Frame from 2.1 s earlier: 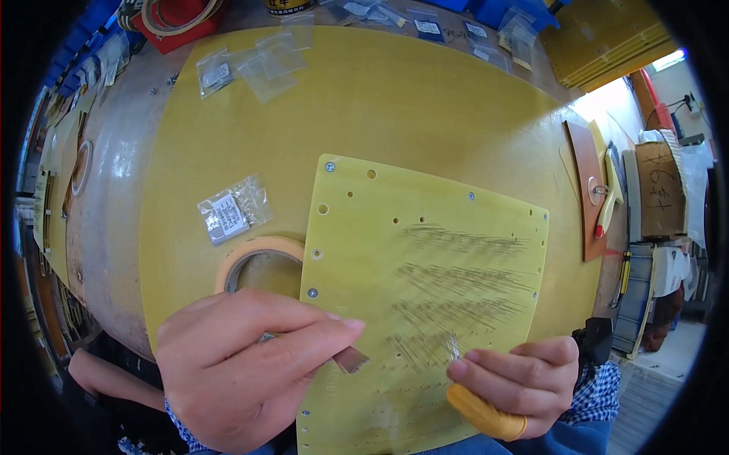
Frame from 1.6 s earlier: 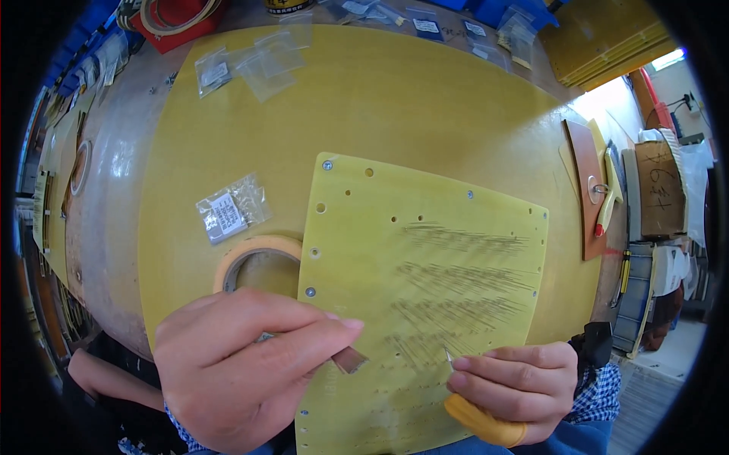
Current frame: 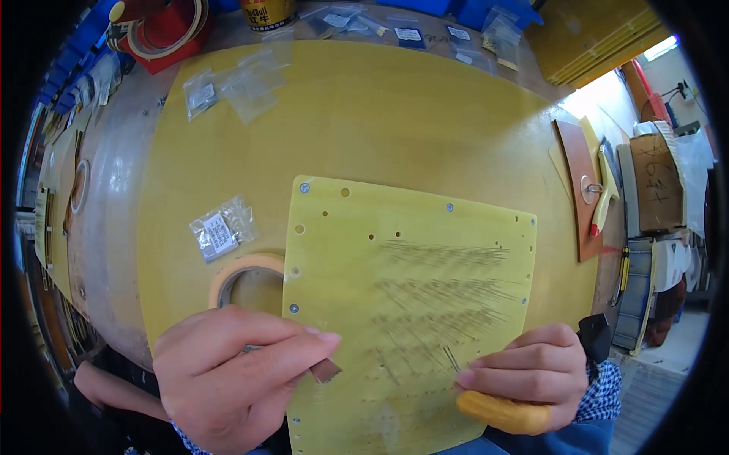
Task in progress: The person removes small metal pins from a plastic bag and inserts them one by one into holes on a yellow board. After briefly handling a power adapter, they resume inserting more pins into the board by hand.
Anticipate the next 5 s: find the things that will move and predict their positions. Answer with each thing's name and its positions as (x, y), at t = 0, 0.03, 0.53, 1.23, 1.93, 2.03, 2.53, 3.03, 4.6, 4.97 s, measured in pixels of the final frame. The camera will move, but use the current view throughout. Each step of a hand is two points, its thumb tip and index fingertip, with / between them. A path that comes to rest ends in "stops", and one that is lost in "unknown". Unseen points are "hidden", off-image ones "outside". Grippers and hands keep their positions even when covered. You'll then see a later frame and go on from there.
right hand: (477, 389)/(468, 393) (476, 391)/(467, 393) (466, 385)/(460, 392) (467, 397)/(459, 398) (471, 392)/(464, 394) (472, 388)/(466, 393) (476, 394)/(469, 392) (476, 399)/(469, 397) (468, 393)/(462, 395) (470, 403)/(468, 402)

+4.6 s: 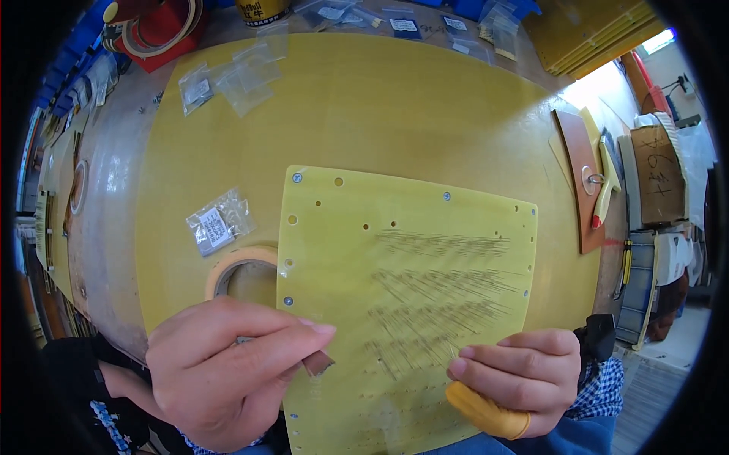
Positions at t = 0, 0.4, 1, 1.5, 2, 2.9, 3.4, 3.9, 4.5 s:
right hand: (470, 386)/(464, 389) (473, 397)/(470, 396) (471, 387)/(466, 394) (470, 392)/(466, 398) (466, 393)/(462, 399) (470, 389)/(468, 391) (475, 390)/(470, 394) (472, 389)/(467, 392) (467, 394)/(477, 401)

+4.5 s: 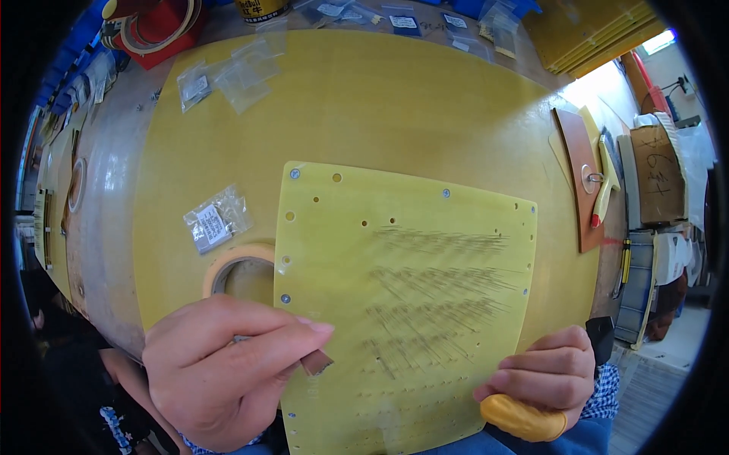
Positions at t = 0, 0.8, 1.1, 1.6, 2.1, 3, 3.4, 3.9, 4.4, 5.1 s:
thick bundle of metal pins: (316, 361) (329, 342) (321, 347) (508, 349) (657, 265) (656, 294) (485, 346) (410, 427) (136, 137) outside
left hand: (300, 337)/(315, 328) (308, 330)/(328, 319) (301, 339)/(322, 325) (474, 395)/(519, 349) (637, 335)/(647, 258) (636, 353)/(643, 296) (493, 362)/(532, 324) (449, 416)/(484, 384) (184, 152)/(219, 126) outside
right hand: (468, 393)/(477, 400) (468, 355)/(478, 352) (483, 361)/(491, 360) unknown

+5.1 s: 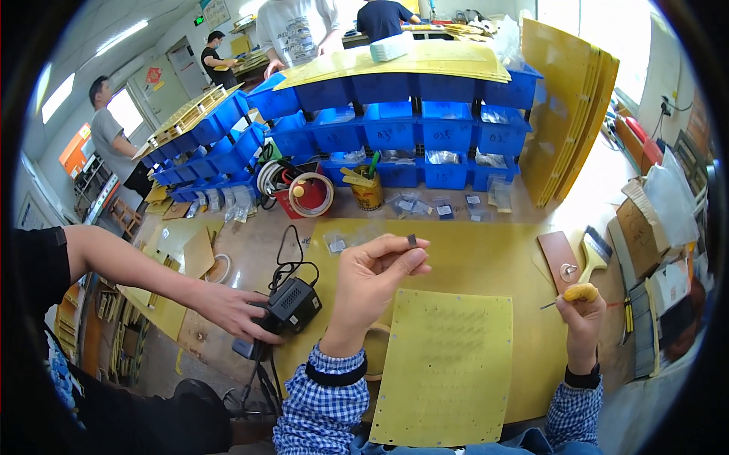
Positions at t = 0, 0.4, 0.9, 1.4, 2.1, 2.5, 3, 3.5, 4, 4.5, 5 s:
thick bundle of metal pins: (412, 243) (470, 210) hidden hidden hidden hidden hidden (562, 330) (473, 310) (408, 292) (417, 307)
small bunch of thin metal pins: (549, 305) (556, 298) (567, 292) hidden hidden hidden hidden hidden hidden hidden hidden
left hand: (420, 254)/(425, 242) (457, 227)/(461, 212) (552, 387)/(547, 387) outside outside (555, 358)/(552, 353) (563, 344)/(566, 338) (542, 334)/(558, 324) (454, 286)/(472, 275) (405, 298)/(408, 294) (408, 311)/(409, 308)
right hand: (559, 303)/(568, 295) (568, 293)/(575, 287) (579, 286)/(583, 279) (590, 280)/(590, 271) (590, 281)/(590, 274) (599, 290)/(601, 282) (588, 333)/(606, 323) (562, 328)/(577, 324) (556, 345)/(567, 336) (566, 359)/(571, 353) (568, 366)/(572, 360)

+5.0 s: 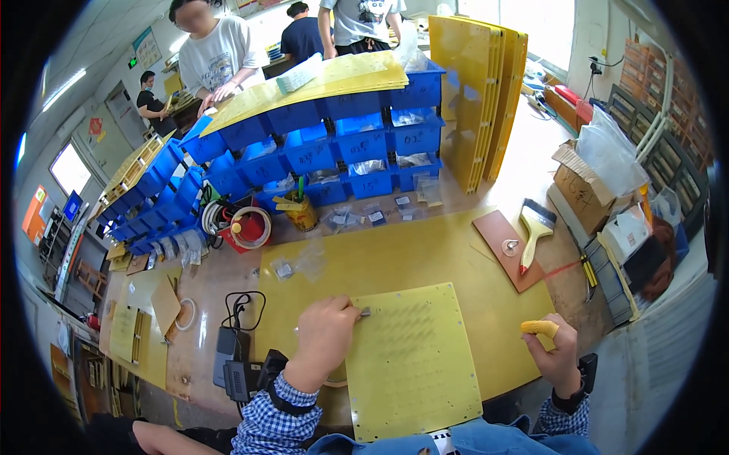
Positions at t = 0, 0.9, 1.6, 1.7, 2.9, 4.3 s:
left hand: (355, 319)/(355, 315) (345, 342)/(349, 333) (383, 435)/(382, 415) (382, 434)/(381, 415) (376, 419)/(377, 406) outside/(169, 451)
right hand: (528, 335)/(529, 329) (462, 432)/(451, 423) (409, 446)/(395, 429) (408, 446)/(394, 430) (497, 412)/(495, 399) (611, 378)/(605, 355)

